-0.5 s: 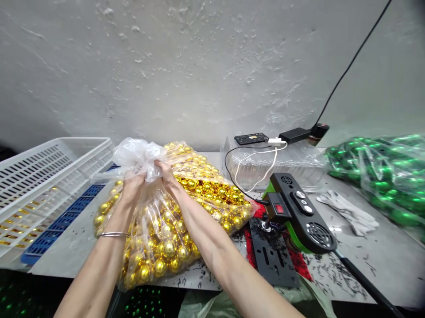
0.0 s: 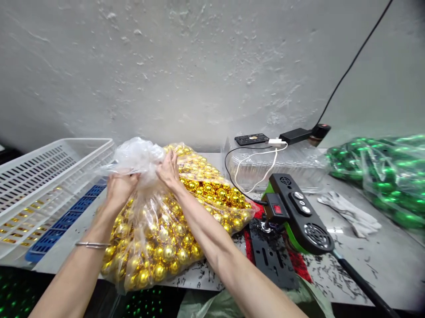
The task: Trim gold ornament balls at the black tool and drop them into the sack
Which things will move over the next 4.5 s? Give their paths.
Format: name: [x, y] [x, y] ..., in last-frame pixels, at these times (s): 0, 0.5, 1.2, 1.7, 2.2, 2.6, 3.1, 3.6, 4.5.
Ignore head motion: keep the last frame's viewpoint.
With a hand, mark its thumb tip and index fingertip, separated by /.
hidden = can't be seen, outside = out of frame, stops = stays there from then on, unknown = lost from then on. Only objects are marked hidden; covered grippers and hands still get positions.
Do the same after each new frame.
clear plastic bag of gold balls: [166, 218] [158, 219] [163, 221] [161, 212] [167, 206] [169, 204] stops
gold ornament ball: hidden hidden hidden hidden hidden hidden hidden [246, 260] [278, 256]
left hand: [138, 173]/[137, 179] [134, 172]/[133, 176] [119, 219]/[107, 211] [121, 249]/[97, 266] unknown

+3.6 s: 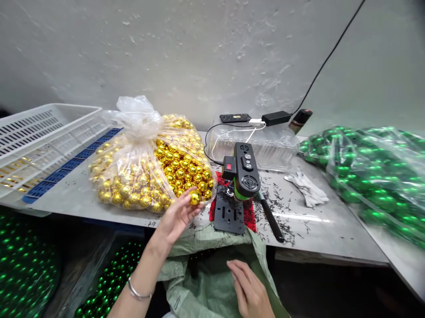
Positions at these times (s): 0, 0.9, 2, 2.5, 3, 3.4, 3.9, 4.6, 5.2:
black drill press lever: [272, 220] [272, 220] [256, 231] [265, 229] [264, 232] [267, 232] [268, 232] [256, 235] [265, 234]
gold ornament ball: [195, 199] [231, 209] [231, 208] [211, 233] hidden hidden hidden hidden hidden
gold ornament ball: hidden hidden hidden hidden [214, 199] [221, 203] [231, 209] stops
left hand: [191, 194]/[195, 187] [232, 213]/[230, 204] [233, 213]/[231, 204] [194, 200]/[193, 190] [218, 202]/[214, 194] [224, 205]/[219, 200] [230, 215]/[229, 205] stops
right hand: [239, 276]/[227, 264] [267, 261]/[270, 244] [252, 220]/[247, 228] [258, 213]/[254, 230] [258, 215]/[253, 229] [259, 213]/[253, 227] [259, 213]/[252, 225] [252, 224]/[244, 229] [257, 217]/[251, 226]

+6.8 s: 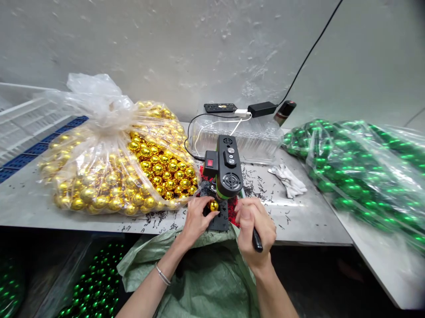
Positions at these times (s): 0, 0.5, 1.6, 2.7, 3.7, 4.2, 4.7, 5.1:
black drill press lever: [254, 231] [239, 234] [248, 231] [255, 230] [237, 234] [253, 229] [254, 230] [254, 234]
gold ornament ball: [214, 206] [215, 204] [206, 259] hidden hidden hidden hidden hidden
gold ornament ball: hidden hidden hidden [212, 206] [216, 205] [211, 212] [189, 283] hidden
left hand: [216, 209]/[214, 200] [218, 210]/[216, 201] [188, 186]/[188, 180] [214, 210]/[212, 199] [217, 210]/[215, 200] [214, 217]/[214, 204] [176, 186]/[176, 179] [184, 189]/[186, 182]
right hand: [243, 211]/[237, 227] [234, 223]/[227, 227] [242, 213]/[234, 228] [245, 208]/[237, 223] [235, 224]/[227, 227] [242, 212]/[236, 226] [241, 211]/[234, 213] [246, 218]/[236, 225]

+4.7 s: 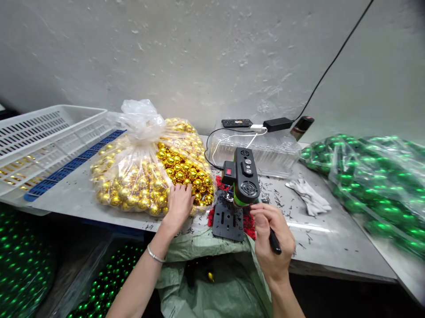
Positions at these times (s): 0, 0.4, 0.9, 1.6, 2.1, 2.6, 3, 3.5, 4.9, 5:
black drill press lever: [272, 235] [272, 239] [270, 241] [269, 242] [266, 244] [254, 246] [273, 238] [266, 241] [266, 244] [264, 244]
gold ornament ball: hidden [200, 194] [219, 210] [227, 213] [230, 214] [231, 214] [228, 221] hidden hidden hidden
left hand: [195, 192]/[195, 185] [204, 195]/[204, 189] [225, 209]/[220, 203] [227, 216]/[226, 206] [232, 218]/[230, 209] [232, 218]/[230, 210] [227, 228]/[229, 216] [196, 192]/[198, 186] [229, 218]/[229, 209] [230, 218]/[230, 209]
right hand: [258, 216]/[252, 217] [264, 223]/[254, 229] [260, 226]/[252, 234] [259, 228]/[252, 234] [256, 232]/[250, 241] [250, 240]/[241, 242] [261, 223]/[256, 239] [259, 226]/[254, 241] [257, 230]/[250, 240] [256, 232]/[249, 240]

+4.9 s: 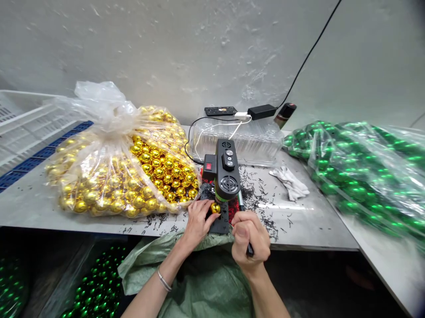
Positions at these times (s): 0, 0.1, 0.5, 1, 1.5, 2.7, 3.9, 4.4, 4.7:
black drill press lever: [247, 239] [246, 240] [238, 240] [256, 234] [249, 235] stops
gold ornament ball: [215, 208] [215, 207] [216, 207] [214, 215] [189, 288] hidden hidden hidden hidden
gold ornament ball: hidden hidden hidden hidden hidden [216, 208] [208, 243] hidden hidden
left hand: [215, 212]/[214, 203] [215, 211]/[215, 202] [215, 211]/[215, 202] [214, 219]/[216, 207] [190, 184]/[194, 173] [218, 212]/[216, 202] [210, 241]/[210, 216] [182, 184]/[187, 176] [205, 201]/[205, 193]
right hand: [239, 226]/[231, 236] [238, 228]/[231, 237] [235, 236]/[226, 238] [244, 217]/[238, 235] [241, 221]/[236, 238] [239, 223]/[234, 238] [242, 219]/[235, 237] [239, 222]/[235, 241] [238, 221]/[235, 240]

